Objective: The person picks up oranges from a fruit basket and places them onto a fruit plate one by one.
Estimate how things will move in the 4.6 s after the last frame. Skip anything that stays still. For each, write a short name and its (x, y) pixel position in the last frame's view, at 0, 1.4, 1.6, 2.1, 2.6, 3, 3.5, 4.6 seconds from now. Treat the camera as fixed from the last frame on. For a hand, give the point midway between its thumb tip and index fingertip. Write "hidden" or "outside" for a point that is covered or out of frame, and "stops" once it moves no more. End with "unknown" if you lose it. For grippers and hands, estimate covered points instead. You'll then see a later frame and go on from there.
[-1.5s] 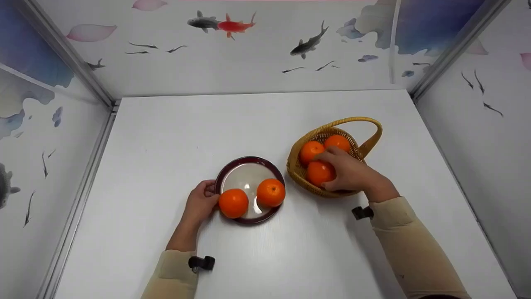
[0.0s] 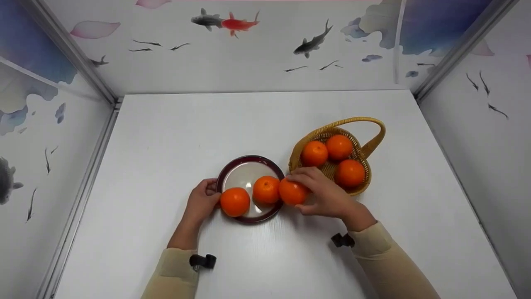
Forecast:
orange: (266, 190) (251, 176) (245, 172) (250, 161) (263, 164) (256, 162) stops
orange: (293, 190) (275, 191) (273, 191) (273, 191) (274, 188) (275, 181) stops
right hand: (296, 194) (278, 194) (277, 193) (278, 193) (286, 190) (294, 184) (312, 174) (339, 166)

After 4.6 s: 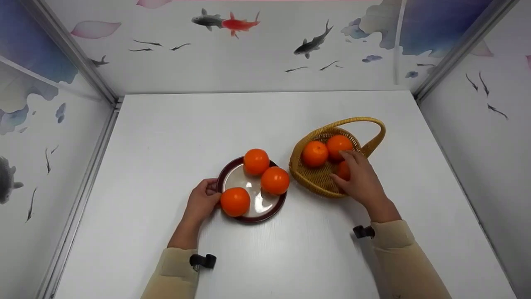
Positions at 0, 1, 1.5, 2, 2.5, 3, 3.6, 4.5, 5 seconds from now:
orange: (256, 162) (256, 162) (256, 162) (256, 162) (256, 162) (256, 162) (256, 162) (249, 161) (241, 164)
orange: (275, 181) (275, 181) (275, 181) (275, 181) (275, 181) (275, 181) (275, 181) (274, 175) (268, 167)
orange: (349, 173) (346, 175) (345, 175) (344, 176) (338, 174) (326, 174) (301, 189) (276, 202) (275, 196)
right hand: (339, 166) (339, 174) (338, 174) (337, 174) (333, 172) (322, 175) (297, 190) (273, 205) (273, 198)

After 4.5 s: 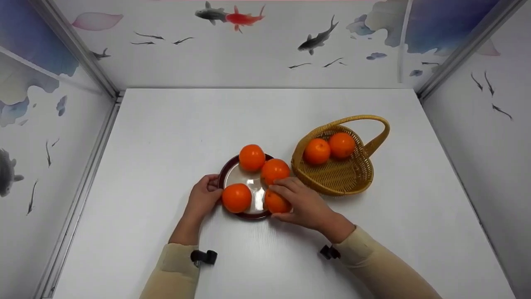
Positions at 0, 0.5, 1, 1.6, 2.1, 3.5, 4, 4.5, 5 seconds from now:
orange: (251, 158) (243, 160) (234, 166) stops
orange: (275, 172) (270, 164) (264, 160) stops
orange: (278, 199) (276, 193) (277, 188) stops
right hand: (275, 202) (275, 195) (276, 189) (283, 189) (295, 184) (333, 153) (333, 154) (334, 156) (335, 157)

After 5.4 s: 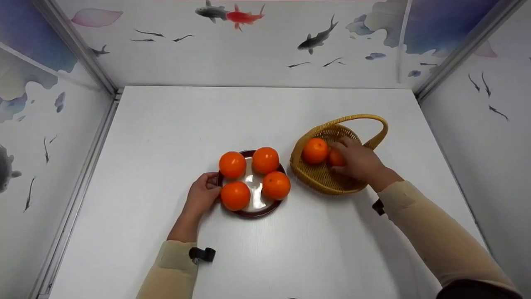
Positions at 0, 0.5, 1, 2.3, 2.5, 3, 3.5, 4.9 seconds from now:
orange: (265, 160) (265, 160) (265, 160) (265, 160) (265, 160) (258, 156) (254, 155) (254, 155)
orange: (275, 185) (275, 185) (275, 185) (275, 183) (277, 181) (276, 176) stops
orange: (339, 155) (339, 157) (330, 164) (281, 204) (276, 206) (270, 204) (267, 199) (266, 198)
right hand: (333, 158) (334, 159) (324, 169) (277, 210) (274, 214) (267, 212) (266, 207) (286, 189)

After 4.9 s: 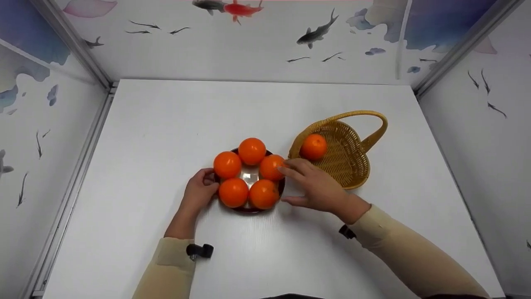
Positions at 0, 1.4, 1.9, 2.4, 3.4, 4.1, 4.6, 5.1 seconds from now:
orange: (314, 147) (314, 147) (314, 146) (314, 146) (319, 149) (320, 153) (320, 157) (306, 169)
right hand: (284, 185) (323, 138) (318, 141) (316, 141) (321, 143) (322, 148) (323, 153) (310, 165)

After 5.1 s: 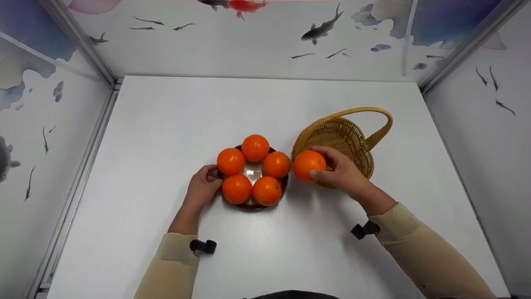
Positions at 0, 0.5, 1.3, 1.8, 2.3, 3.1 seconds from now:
orange: (309, 166) (293, 171) (265, 167) (258, 165) (254, 165) (254, 164)
right hand: (313, 162) (296, 166) (265, 167) (257, 166) (254, 166) (266, 168)

